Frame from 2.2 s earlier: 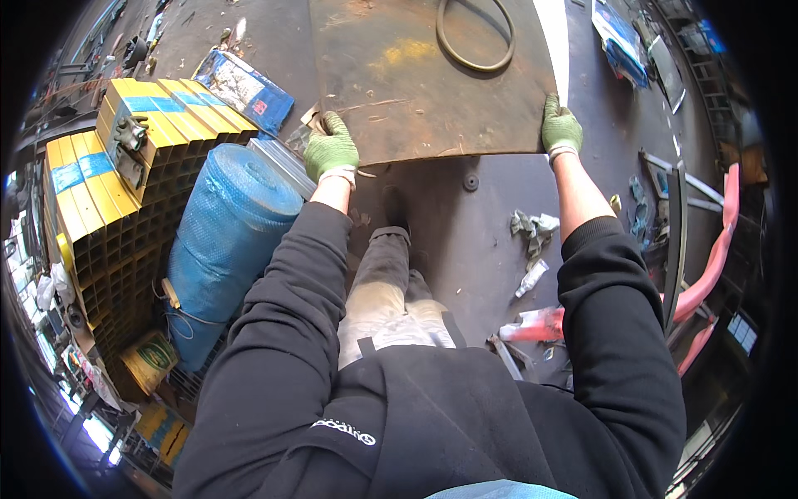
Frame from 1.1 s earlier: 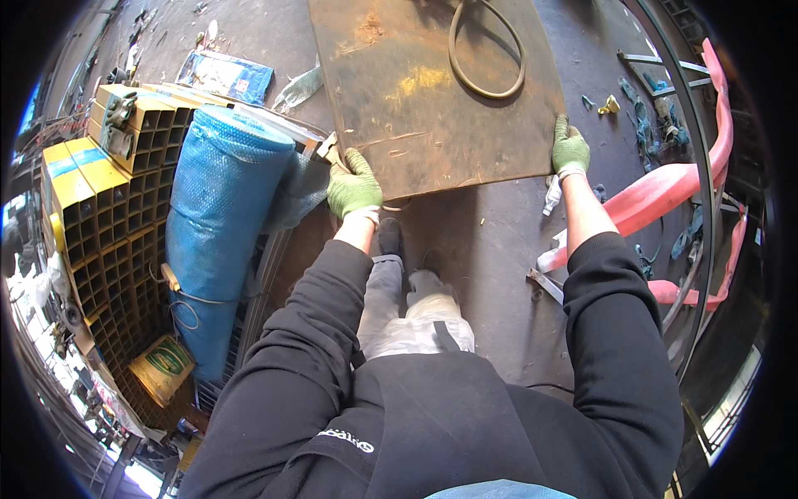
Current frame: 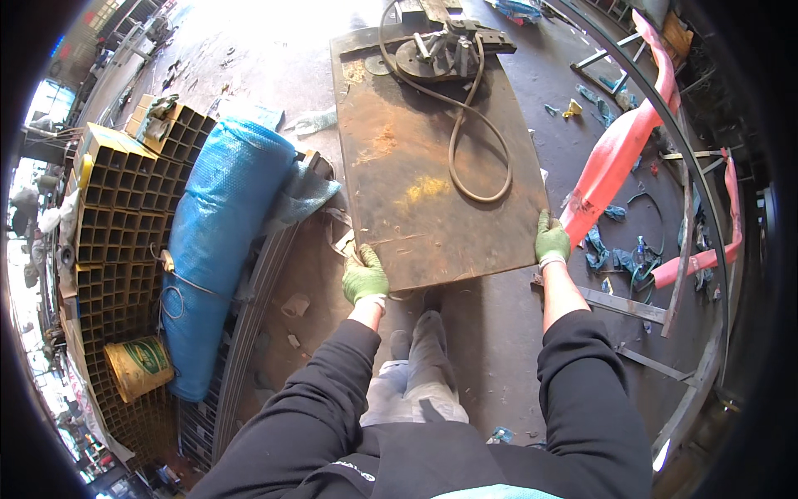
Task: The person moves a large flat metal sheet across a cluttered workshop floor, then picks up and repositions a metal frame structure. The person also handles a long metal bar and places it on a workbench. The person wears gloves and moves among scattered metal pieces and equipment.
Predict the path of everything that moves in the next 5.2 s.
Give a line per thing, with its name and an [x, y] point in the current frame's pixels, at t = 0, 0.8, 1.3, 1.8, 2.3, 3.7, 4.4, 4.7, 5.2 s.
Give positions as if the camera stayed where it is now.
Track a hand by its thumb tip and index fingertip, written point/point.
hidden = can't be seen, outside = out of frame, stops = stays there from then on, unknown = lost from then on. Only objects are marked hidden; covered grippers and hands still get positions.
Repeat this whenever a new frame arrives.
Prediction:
rusty flat-topped metal bending machine: [430, 152] [453, 205] [465, 217] [468, 224] [465, 289] [454, 410] [447, 423] [420, 440] [399, 456]
left hand: [364, 248]/[352, 246] [367, 290]/[359, 298] [367, 290]/[359, 296] [368, 292]/[358, 286] [362, 352]/[353, 347] [371, 463]/[367, 455] [353, 481]/[351, 473] [334, 485]/[325, 468] [319, 483]/[310, 468]
right hand: [544, 210]/[546, 226] [546, 281]/[545, 291] [545, 301]/[544, 306] [546, 310]/[546, 315] [529, 370]/[528, 374] [535, 453]/[552, 444] [521, 472]/[528, 468] [492, 497]/[498, 494] outside

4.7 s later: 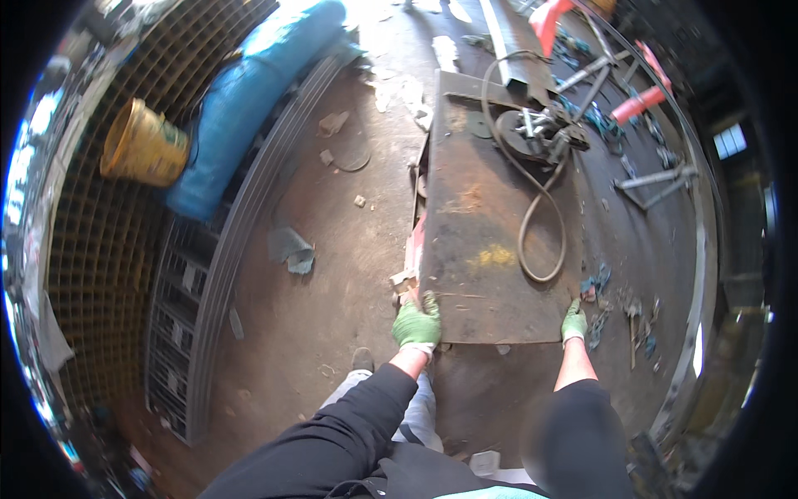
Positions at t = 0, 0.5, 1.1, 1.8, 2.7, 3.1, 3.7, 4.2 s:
rusty flat-topped metal bending machine: [501, 210] [495, 216] [495, 220] [475, 324] [443, 401] [409, 426] [379, 461] [349, 482]
left hand: [429, 294]/[407, 286] [409, 299]/[389, 290] [407, 287]/[391, 277] [373, 390]/[364, 382] [331, 416]/[325, 408] [302, 441]/[299, 432] [284, 455]/[281, 443] [256, 469]/[256, 456]
right hand: [577, 298]/[575, 310] [570, 306]/[565, 319] [570, 305]/[566, 313] [546, 405]/[540, 412] [491, 466]/[492, 464] [457, 493]/[461, 492] outside outside

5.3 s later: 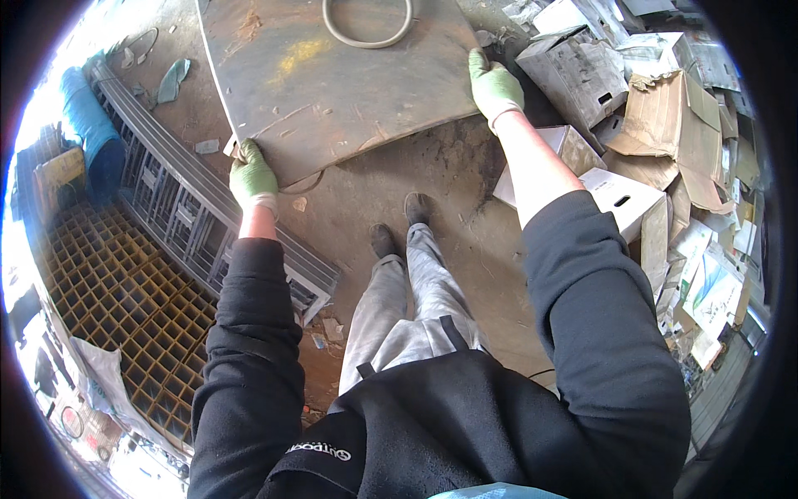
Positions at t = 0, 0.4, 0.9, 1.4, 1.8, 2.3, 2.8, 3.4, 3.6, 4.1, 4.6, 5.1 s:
rusty flat-topped metal bending machine: [305, 22] [337, 70] [370, 152] [398, 199] [417, 240] [446, 291] [458, 338] [473, 378] [479, 393] [488, 409] [501, 419] [521, 419]
left hand: [246, 138]/[252, 147] [284, 203]/[290, 208] [313, 268]/[313, 271] [343, 301]/[339, 297] [371, 334]/[366, 330] [411, 376]/[408, 371] [433, 398]/[430, 390] [451, 411]/[444, 406] [457, 415]/[449, 412] [466, 427]/[461, 421] [473, 442]/[466, 430] [492, 439]/[485, 433]
right hand: [474, 50]/[486, 70] [504, 121]/[511, 134] [518, 189]/[520, 197] [535, 220]/[535, 219] [543, 255]/[548, 248] [554, 299]/[556, 292] [561, 316]/[568, 305] [573, 321]/[577, 304] [569, 344]/[577, 323] [572, 352]/[575, 335] [572, 371]/[573, 353] [581, 377]/[581, 362]

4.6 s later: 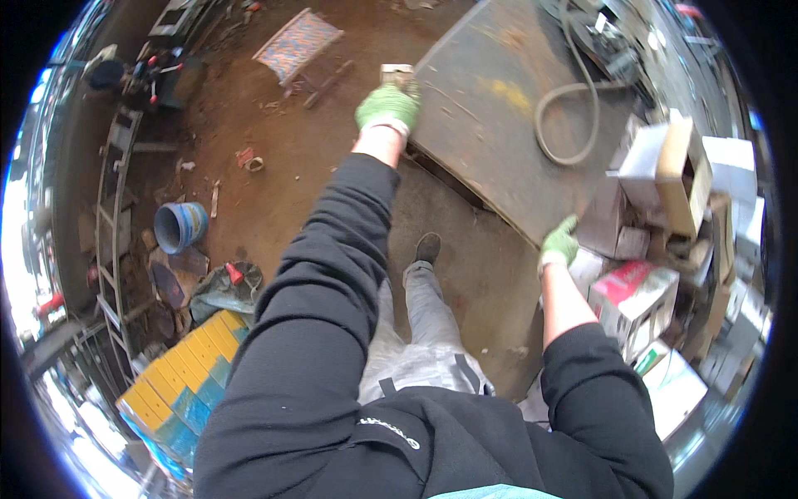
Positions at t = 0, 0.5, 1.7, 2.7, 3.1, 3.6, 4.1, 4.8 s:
rusty flat-topped metal bending machine: [536, 72] [536, 115] [520, 173] [478, 333] [452, 387] [433, 428] [429, 456] [425, 475]
left hand: [411, 77]/[394, 92] [391, 139]/[369, 147] [346, 210]/[330, 206] [369, 379]/[355, 370] [374, 424]/[365, 411] [372, 452]/[365, 445] [378, 465]/[374, 460] [381, 490]/[374, 487]
right hand: [574, 213]/[559, 232] [570, 244]/[557, 255] [566, 298]/[553, 301] [522, 386]/[516, 382] [507, 415]/[504, 409] [500, 428]/[501, 421] [493, 447]/[496, 438] [481, 467]/[487, 460]

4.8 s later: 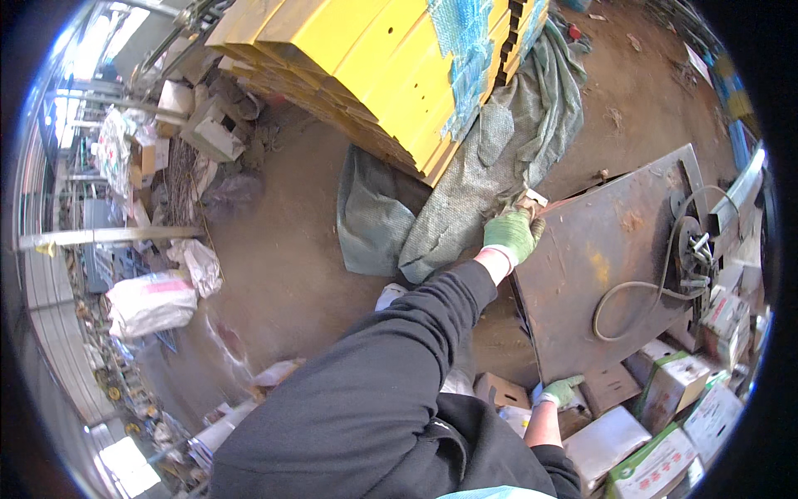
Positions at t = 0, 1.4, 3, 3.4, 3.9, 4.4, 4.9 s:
rusty flat-topped metal bending machine: [626, 256] [460, 322] [269, 348] [241, 345] [219, 345] [199, 346] [188, 348]
left hand: [538, 219]/[527, 206] [373, 230]/[365, 222] [226, 291]/[233, 278] [205, 297]/[211, 285] [189, 306]/[193, 297] [175, 314]/[180, 308] [166, 321]/[172, 316]
right hand: [582, 373]/[564, 384] [417, 409]/[407, 399] [267, 401]/[272, 394] [245, 394]/[253, 391] [226, 393]/[235, 392] [213, 392]/[222, 390] [212, 393]/[220, 393]

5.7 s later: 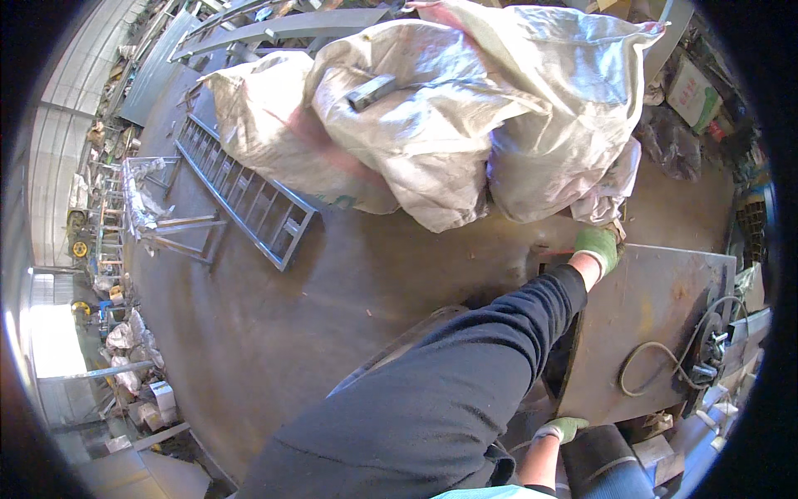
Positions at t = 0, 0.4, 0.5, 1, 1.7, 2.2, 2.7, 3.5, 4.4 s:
rusty flat-topped metal bending machine: [667, 322] [624, 318] [612, 317] [540, 330] [430, 335] [354, 343] [313, 349] [254, 353] [206, 351]
left hand: [616, 245]/[612, 241] [563, 239]/[555, 238] [548, 239]/[536, 237] [457, 251]/[453, 245] [340, 276]/[343, 273] [283, 289]/[287, 285] [246, 294]/[252, 292] [203, 311]/[208, 310] [175, 312]/[179, 311]
right hand: [592, 420]/[566, 419] [536, 422]/[521, 425] [524, 427]/[507, 422] [466, 428]/[454, 421] [392, 433]/[392, 429] [342, 429]/[349, 426] [314, 426]/[317, 427] [274, 419]/[283, 426] [221, 404]/[229, 406]

